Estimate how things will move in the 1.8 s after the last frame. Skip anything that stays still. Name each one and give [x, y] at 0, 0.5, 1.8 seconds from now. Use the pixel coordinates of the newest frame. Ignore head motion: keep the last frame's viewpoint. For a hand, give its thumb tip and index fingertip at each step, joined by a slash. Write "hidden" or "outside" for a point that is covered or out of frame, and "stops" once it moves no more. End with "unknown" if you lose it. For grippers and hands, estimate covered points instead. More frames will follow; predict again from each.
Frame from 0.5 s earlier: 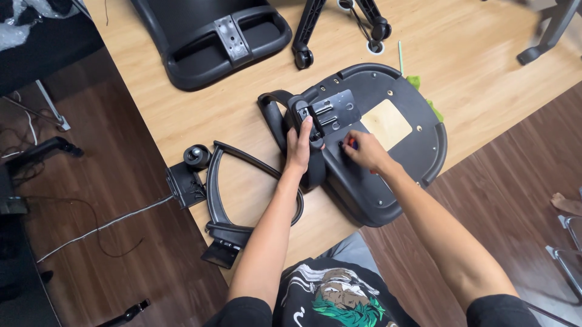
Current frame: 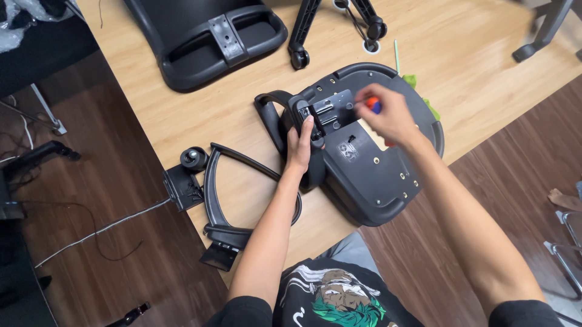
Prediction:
orange and blue screwdriver: [373, 104] hidden [399, 134]
right hand: [362, 104]/[363, 100] [322, 135]/[326, 126] [392, 135]/[392, 136]

